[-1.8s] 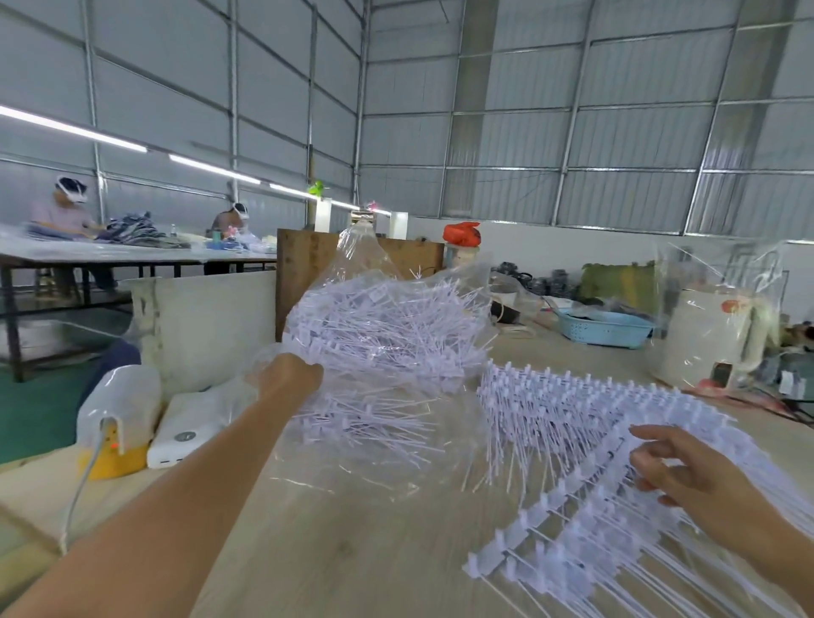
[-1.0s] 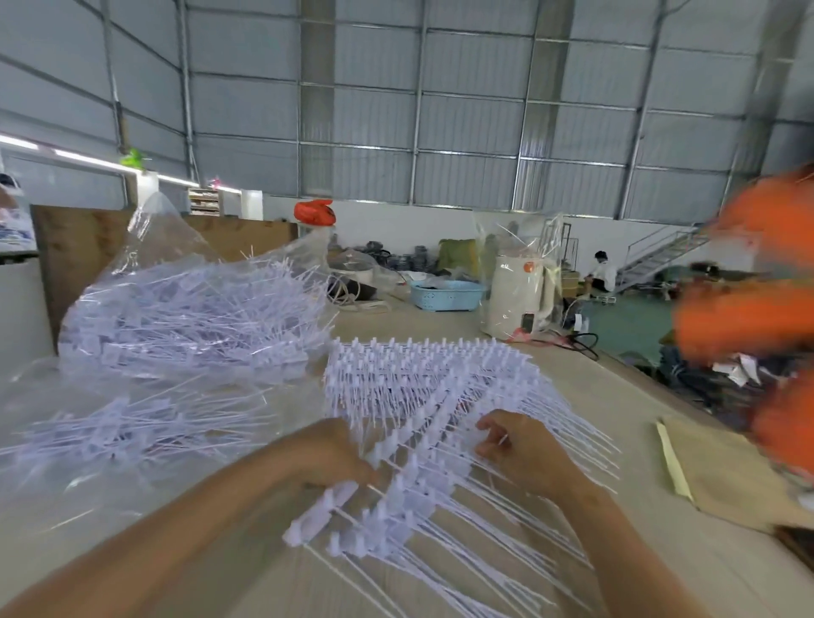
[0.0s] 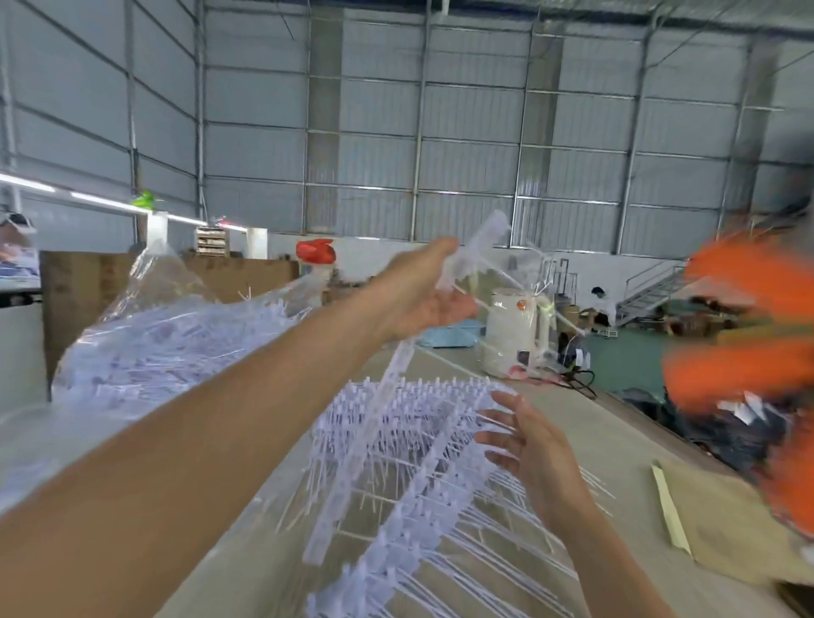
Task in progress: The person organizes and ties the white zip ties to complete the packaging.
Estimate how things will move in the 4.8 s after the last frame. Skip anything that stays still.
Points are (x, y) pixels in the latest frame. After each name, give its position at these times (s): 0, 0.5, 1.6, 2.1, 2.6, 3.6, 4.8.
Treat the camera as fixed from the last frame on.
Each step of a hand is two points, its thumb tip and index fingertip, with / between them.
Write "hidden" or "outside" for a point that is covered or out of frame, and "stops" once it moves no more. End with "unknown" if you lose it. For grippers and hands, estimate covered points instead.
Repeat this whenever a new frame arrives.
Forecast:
strip of white zip ties: (394, 370) (412, 460) (380, 458) (379, 471) (372, 431) (455, 436) (423, 458)
left hand: (463, 248)/(463, 277) (376, 456)/(352, 460) (225, 440)/(227, 450) (461, 434)/(447, 430) (490, 426)/(509, 403) (513, 398)/(494, 419) (486, 456)/(470, 466)
right hand: (513, 398)/(487, 395) (526, 459)/(520, 460) (497, 494)/(497, 491) (511, 459)/(521, 474) (510, 428)/(507, 393) (512, 413)/(510, 423) (497, 452)/(498, 466)

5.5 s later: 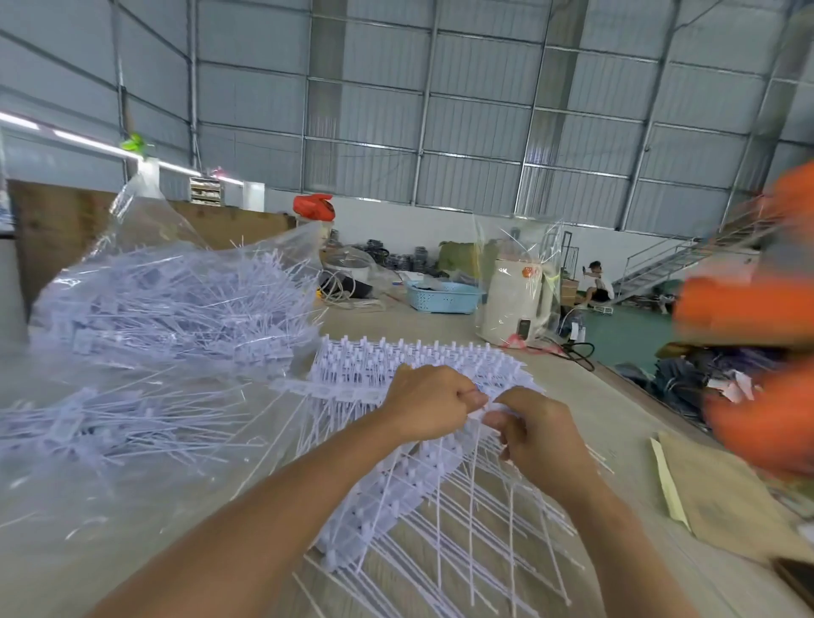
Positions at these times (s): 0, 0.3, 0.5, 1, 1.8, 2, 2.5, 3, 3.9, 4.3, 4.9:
strip of white zip ties: (407, 408) (352, 421) (372, 408) (383, 409) (332, 407) (351, 411) (387, 414) (368, 403) (336, 447) (336, 447) (375, 450)
bunch of loose white zip ties: hidden (537, 388) (557, 382) (498, 409) (560, 379) (556, 395) (481, 415) (472, 427) (508, 312) hidden hidden
left hand: (482, 387)/(452, 412) (433, 370)/(416, 388) (460, 395)/(469, 406) (469, 419)/(457, 404) (438, 377)/(420, 403) (438, 410)/(447, 415) (463, 424)/(451, 390) (453, 405)/(438, 422) (476, 348)/(487, 351) (141, 341)/(151, 342) (300, 419)/(330, 401)
right hand: (493, 410)/(494, 420) (525, 370)/(528, 391) (533, 372)/(528, 388) (477, 406)/(478, 407) (532, 361)/(528, 366) (533, 374)/(527, 378) (462, 414)/(463, 412) (459, 428)/(461, 431) (580, 332)/(568, 312) (453, 406)/(466, 364) (447, 447)/(445, 439)

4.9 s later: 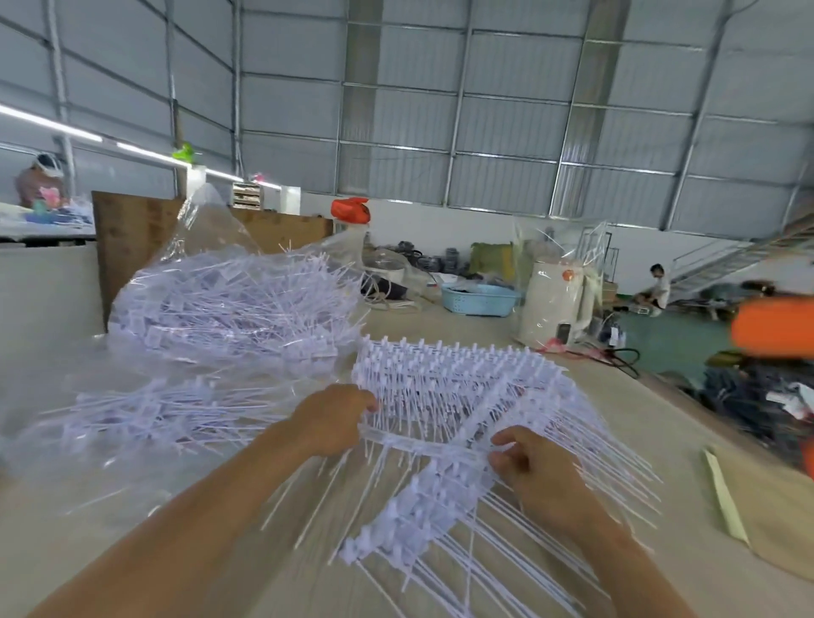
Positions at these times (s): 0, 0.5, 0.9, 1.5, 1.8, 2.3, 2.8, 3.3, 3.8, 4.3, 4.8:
strip of white zip ties: (422, 447) (419, 419) (472, 356) (567, 374) (520, 427) (502, 444) (513, 460) (592, 416) (510, 442) (505, 446) (514, 433)
bunch of loose white zip ties: hidden hidden hidden hidden hidden hidden hidden (395, 406) (425, 418) (428, 419) (412, 411)
left hand: (348, 415)/(376, 399) (337, 376)/(348, 363) (415, 368)/(415, 356) (440, 440)/(452, 416) (432, 385)/(449, 412) (431, 412)/(443, 418) (451, 404)/(443, 430) (396, 384)/(400, 397) (429, 385)/(448, 410) (436, 392)/(451, 410) (436, 394)/(434, 417)
right hand: (492, 448)/(489, 441) (470, 445)/(485, 459) (577, 369)/(567, 374) (625, 397)/(622, 393) (608, 431)/(603, 429) (459, 426)/(462, 443) (440, 427)/(443, 448) (519, 350)/(514, 375) (440, 417)/(427, 393) (444, 426)/(457, 440) (444, 432)/(455, 440)

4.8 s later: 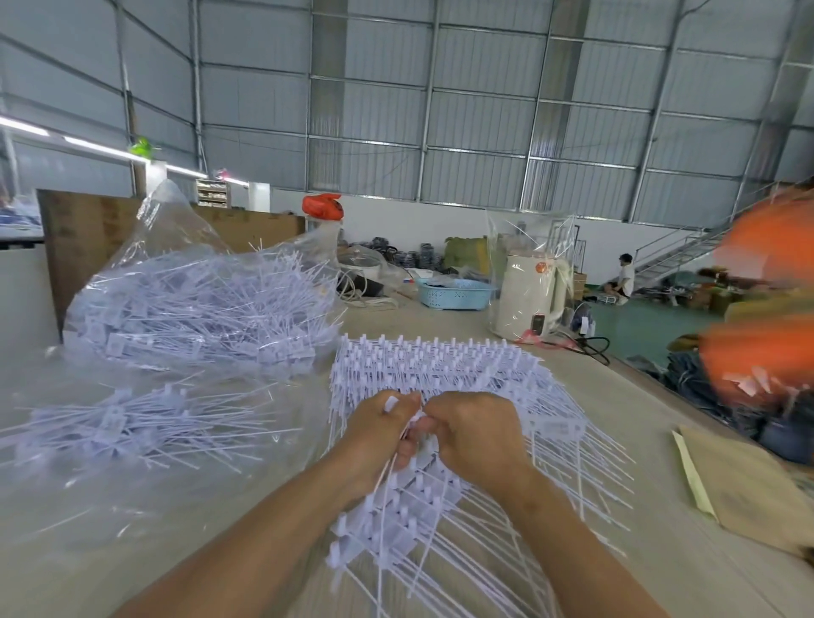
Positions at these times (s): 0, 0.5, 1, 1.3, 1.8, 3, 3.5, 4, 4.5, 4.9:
strip of white zip ties: (496, 427) (482, 421) (476, 429) (464, 430) (459, 434) (472, 412) (453, 426) (446, 430) (448, 428) (533, 360)
bunch of loose white zip ties: (393, 410) (354, 399) (417, 419) (405, 413) (395, 412) hidden hidden hidden hidden hidden
left hand: (417, 392)/(416, 415) (357, 378)/(366, 374) (447, 411)/(441, 424) (437, 403)/(431, 420) (428, 400)/(418, 416) (163, 381)/(108, 346) (381, 355)/(368, 366) (440, 420)/(446, 428) (437, 401)/(437, 434) (345, 376)/(354, 385)
right hand: (427, 430)/(438, 437) (429, 374)/(430, 396) (447, 425)/(434, 396) (434, 423)/(445, 444) (428, 438)/(439, 437) (448, 413)/(447, 423) (451, 433)/(434, 395) (439, 432)/(445, 433) (429, 421)/(436, 433) (503, 345)/(513, 369)

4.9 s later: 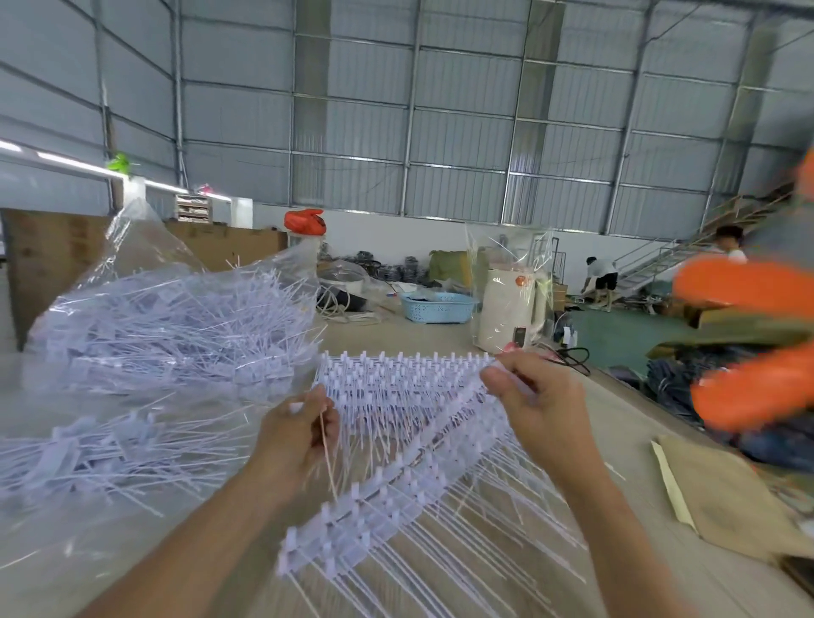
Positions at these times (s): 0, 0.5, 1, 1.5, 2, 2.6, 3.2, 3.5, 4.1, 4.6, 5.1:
strip of white zip ties: (509, 377) (422, 442) (418, 439) (420, 425) (447, 408) (330, 352) hidden hidden hidden hidden hidden
strip of white zip ties: (407, 459) (407, 459) (407, 459) (407, 459) (407, 459) (407, 459) (407, 459) (407, 459) (411, 432) (456, 309) (544, 325)
left hand: (322, 396)/(332, 406) (409, 396)/(433, 442) (415, 417)/(410, 446) (422, 409)/(411, 432) (412, 390)/(432, 411) (341, 372)/(343, 346) (67, 397)/(54, 373) (312, 461)/(302, 467) (351, 410)/(338, 419) (382, 260)/(387, 261) (313, 307)/(315, 313)
right hand: (479, 362)/(489, 386) (416, 462)/(395, 415) (411, 443)/(415, 466) (418, 419)/(437, 446) (432, 405)/(435, 428) (451, 395)/(438, 382) (433, 419)/(422, 406) (431, 438)/(426, 430) (458, 438)/(457, 426) (461, 466)/(477, 469) (525, 381)/(539, 371)

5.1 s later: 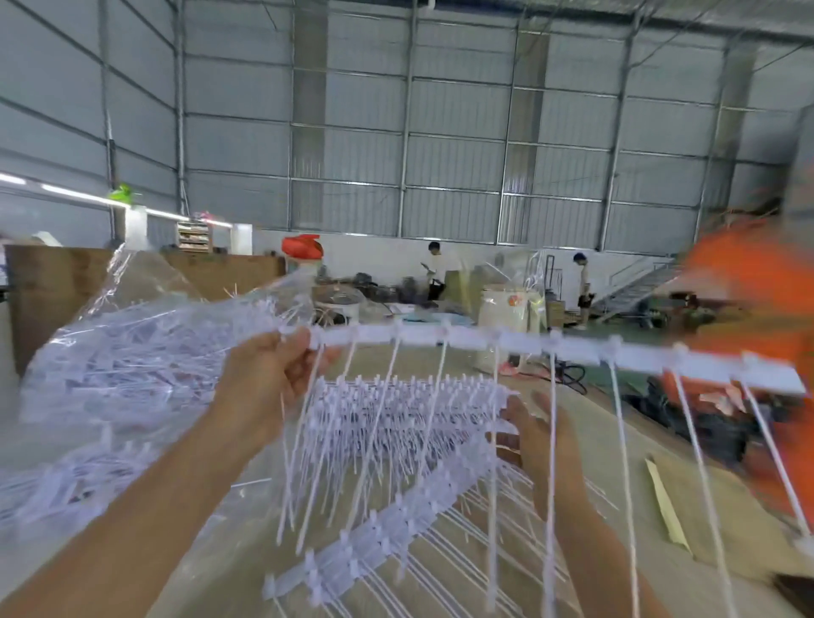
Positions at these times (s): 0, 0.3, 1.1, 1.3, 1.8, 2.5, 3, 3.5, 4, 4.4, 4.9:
strip of white zip ties: (521, 347) (462, 461) (491, 501) (489, 500) (502, 505) (523, 510) (501, 501) (498, 501) (528, 432) (502, 435) (504, 426)
bunch of loose white zip ties: hidden hidden hidden hidden hidden (330, 426) (351, 451) (348, 450) (247, 426) hidden hidden
left hand: (303, 333)/(304, 339) (322, 449)/(331, 452) (356, 442)/(349, 462) (353, 422)/(337, 459) (357, 428)/(343, 461) (337, 410)/(343, 425) (386, 437)/(378, 461) (376, 431)/(368, 467) (242, 386)/(254, 395) (97, 429)/(13, 435) (381, 409)/(386, 407)
right hand: (512, 401)/(526, 390) (583, 429)/(562, 423) (356, 457)/(374, 482) (353, 447)/(372, 467) (338, 450)/(364, 451) (378, 436)/(393, 449) (364, 468)/(357, 409) (371, 455)/(378, 464) (389, 402)/(406, 411) (397, 415)/(411, 404) (401, 404)/(389, 381)

